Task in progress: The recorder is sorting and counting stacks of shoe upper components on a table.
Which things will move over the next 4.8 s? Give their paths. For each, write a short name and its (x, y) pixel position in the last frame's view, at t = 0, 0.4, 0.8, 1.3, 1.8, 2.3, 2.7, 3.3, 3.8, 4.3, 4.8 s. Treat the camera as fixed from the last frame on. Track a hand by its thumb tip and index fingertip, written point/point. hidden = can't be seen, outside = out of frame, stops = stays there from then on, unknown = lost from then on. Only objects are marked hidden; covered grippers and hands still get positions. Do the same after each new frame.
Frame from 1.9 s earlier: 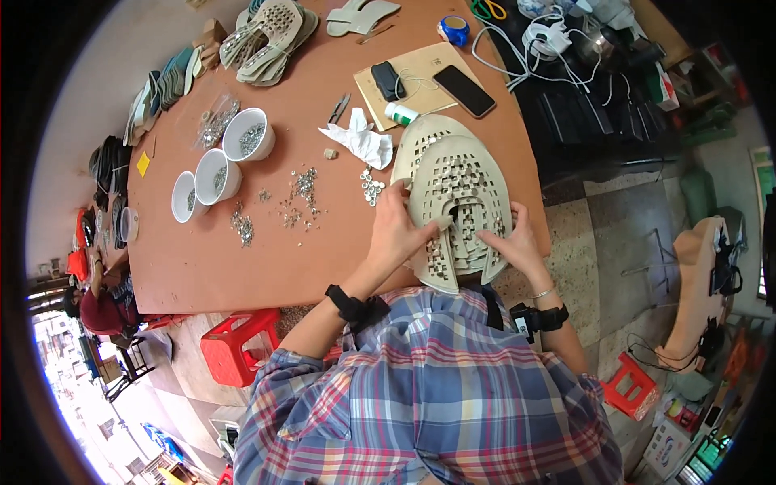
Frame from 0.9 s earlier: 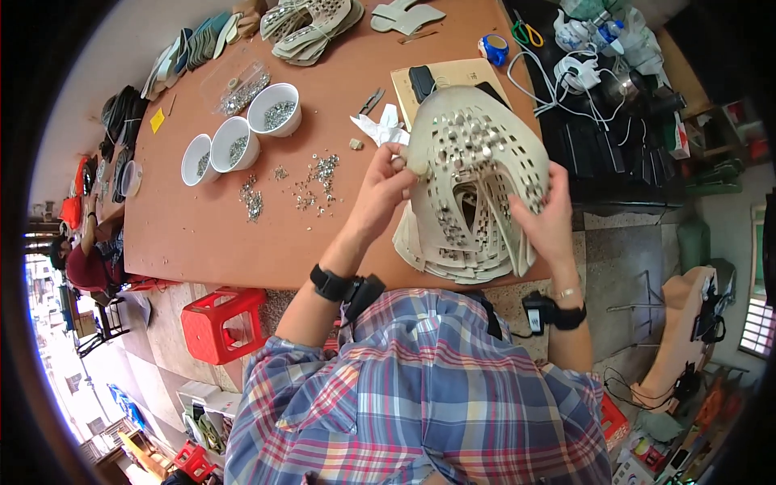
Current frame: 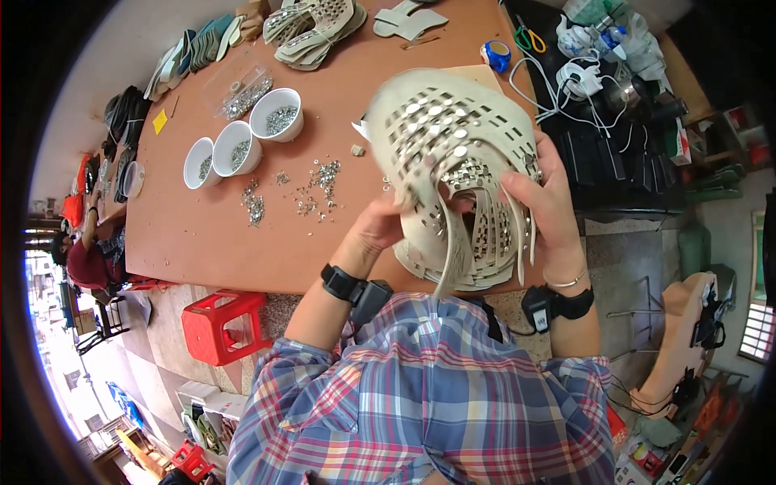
stack of beige perforated shoe uppers: (458, 152) (461, 192) (461, 194) (469, 200) (468, 204) (473, 208) (473, 212) (479, 205) (473, 220) (481, 201) (462, 194)
left hand: (400, 196)/(446, 165) (422, 177)/(413, 172) (433, 201)/(409, 172) (450, 210)/(415, 174) (418, 192)/(417, 204) (431, 210)/(437, 211) (437, 230)/(427, 214) (479, 260)/(461, 239) (449, 214)/(449, 222) (469, 246)/(451, 198) (456, 223)/(444, 194)
right hand: (510, 175)/(510, 141) (487, 203)/(516, 171) (485, 213)/(517, 177) (490, 230)/(524, 189) (444, 224)/(454, 221) (475, 208)/(461, 207) (443, 242)/(461, 225) (493, 212)/(475, 216) (482, 212)/(463, 217) (457, 207)/(460, 205) (467, 191)/(472, 191)

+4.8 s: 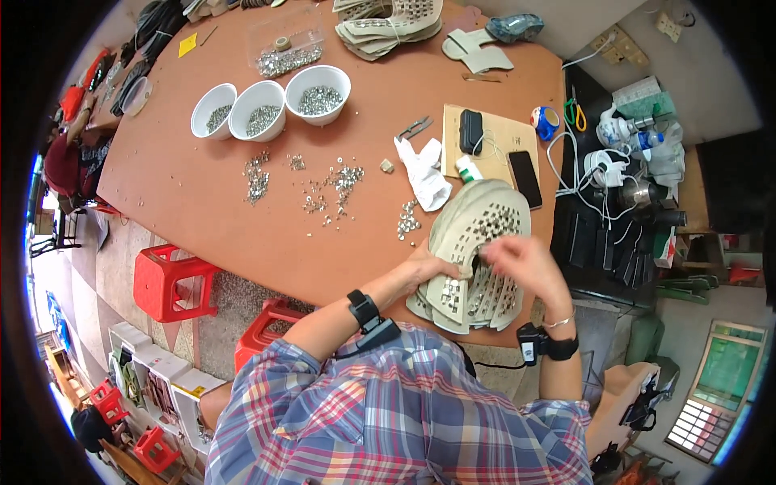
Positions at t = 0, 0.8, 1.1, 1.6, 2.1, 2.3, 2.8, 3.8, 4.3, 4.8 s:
stack of beige perforated shoe uppers: (477, 249) (479, 247) (476, 251) (476, 247) (479, 253) (482, 247) (492, 255) stops
cream rubber band: (490, 142) (490, 142) (484, 150) (486, 143) (559, 211) (553, 232) (495, 299) (504, 329) (498, 324) (503, 358)
left hand: (462, 274)/(455, 238) (457, 277)/(451, 242) (459, 274)/(453, 248) (459, 274)/(454, 250) (458, 274)/(454, 251) (461, 274)/(455, 239) (473, 283)/(485, 248) (476, 299)/(472, 316) (479, 263)/(495, 288) (470, 297)/(473, 309)
right hand: (487, 252)/(489, 251) (505, 143)/(503, 142) (492, 154)/(488, 151) (491, 158)/(487, 154) (560, 207)/(562, 199) (553, 235)/(553, 227) (501, 301)/(499, 289) (477, 315)/(471, 293) (476, 306)/(473, 288) (499, 356)/(493, 341)

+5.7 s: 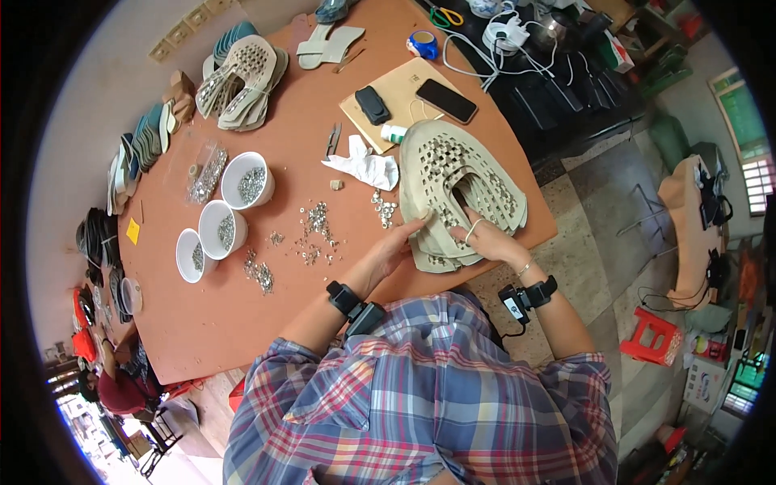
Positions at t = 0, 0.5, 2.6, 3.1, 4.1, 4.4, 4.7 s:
cream rubber band: (473, 229) (474, 230) (454, 233) (448, 243) (435, 195) (437, 188) (428, 191)
left hand: (425, 217)/(431, 222) (440, 217)/(431, 205) (456, 265)/(467, 238) (431, 265)/(443, 261) (447, 178)/(435, 177) (406, 189)/(410, 182) (393, 189)/(397, 186)
right hand: (451, 229)/(464, 208) (452, 229)/(451, 220) (438, 223)/(433, 224) (436, 231)/(426, 230) (432, 237)/(426, 230) (469, 218)/(448, 212) (470, 220)/(455, 214)

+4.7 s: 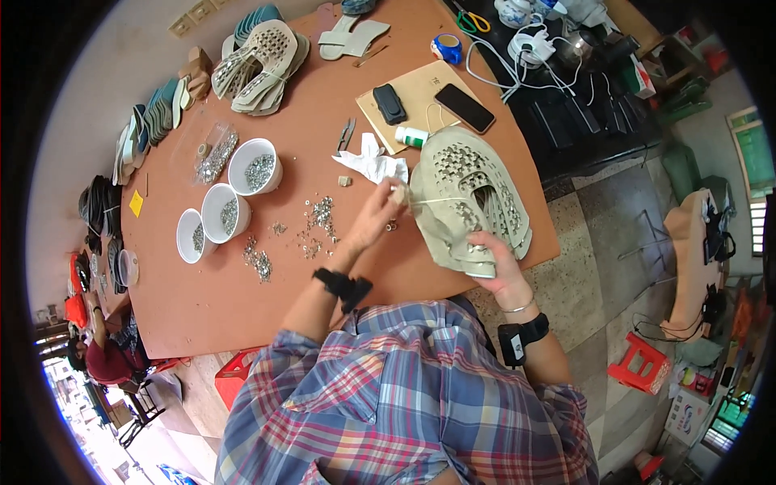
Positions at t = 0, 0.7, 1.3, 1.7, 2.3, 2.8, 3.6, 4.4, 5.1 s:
stack of beige perforated shoe uppers: (469, 194) (466, 213) (460, 218) (460, 213) (455, 215) (451, 219) (458, 217) (461, 211) (459, 208)
cream rubber band: (436, 200) (435, 206) (429, 214) (430, 206) (432, 222) (432, 227) (435, 231) (432, 222) (431, 222)
left hand: (402, 193)/(406, 190) (438, 182)/(431, 169) (434, 227)/(438, 227) (433, 221)/(437, 228) (451, 241)/(408, 215) (450, 243)/(406, 207) (412, 215)/(406, 199) (438, 154)/(448, 149) (447, 226)/(441, 221)
right hand: (475, 234)/(461, 225) (431, 265)/(439, 236) (465, 231)/(444, 232) (452, 231)/(449, 227) (469, 212)/(466, 201) (462, 174)/(460, 173) (484, 185)/(496, 179) (478, 167)/(491, 164) (464, 237)/(469, 219)

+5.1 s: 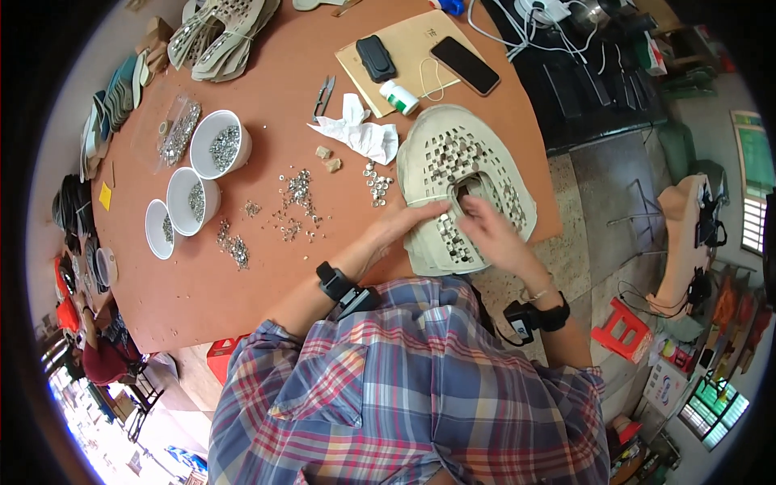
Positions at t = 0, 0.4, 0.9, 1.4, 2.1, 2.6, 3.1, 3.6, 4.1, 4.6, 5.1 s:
stack of beige perforated shoe uppers: (458, 182) (478, 179) (454, 189) (464, 190) (464, 190) (464, 190) (464, 190) (464, 190) (464, 190) (459, 190) (451, 190)
cream rubber band: (427, 199) (449, 172) (418, 195) (423, 196) (423, 196) (423, 196) (423, 196) (423, 196) (423, 196) (423, 198) (416, 198)
cream rubber band: (430, 79) (430, 79) (430, 79) (433, 79) (500, 97) (523, 258) (468, 253) (507, 255) (580, 308) (542, 209) (509, 221)
left hand: (446, 205)/(436, 193) (449, 176)/(431, 173) (435, 213)/(410, 188) (377, 206)/(370, 186) (473, 153)/(468, 82) (485, 211)/(502, 168) (469, 196)/(474, 175) (483, 231)/(492, 175) (527, 282)/(539, 269) (506, 202)/(451, 188) (493, 194)/(480, 193)
right hand: (464, 218)/(470, 195) (469, 210)/(452, 200) (482, 198)/(477, 187) (449, 106)/(448, 98) (502, 106)/(496, 100) (523, 254)/(493, 235) (463, 278)/(450, 270) (505, 242)/(491, 247) (560, 300)/(565, 220) (522, 192)/(522, 174) (483, 226)/(479, 198)

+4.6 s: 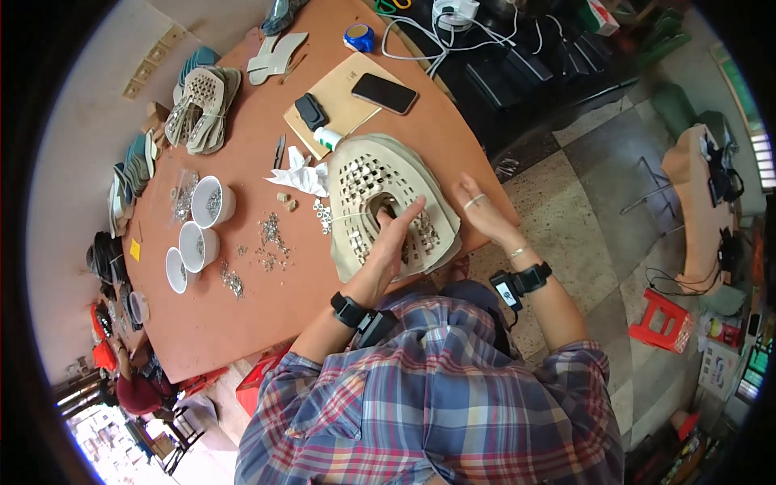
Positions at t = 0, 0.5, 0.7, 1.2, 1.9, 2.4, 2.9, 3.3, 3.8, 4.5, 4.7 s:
cream rubber band: (474, 201) (443, 225) (442, 228) (470, 211) (451, 238) (456, 241) (454, 235) (452, 239) (445, 239) (428, 244) (429, 237)
left hand: (423, 202)/(393, 205) (414, 199)/(416, 203) (411, 199)/(416, 202) (412, 201)/(421, 207) (422, 193)/(425, 198) (445, 247)/(410, 218) (451, 245)/(411, 214) (437, 254)/(414, 229) (445, 249)/(437, 246) (420, 265)/(416, 260) (416, 256)/(410, 249)
right hand: (452, 191)/(463, 175) (420, 232)/(430, 210) (421, 224)/(422, 212) (449, 177)/(417, 203) (424, 235)/(413, 223) (430, 236)/(421, 223) (430, 234)/(423, 229) (433, 233)/(422, 233) (431, 232)/(418, 233) (429, 229)/(419, 229) (431, 226)/(420, 226)

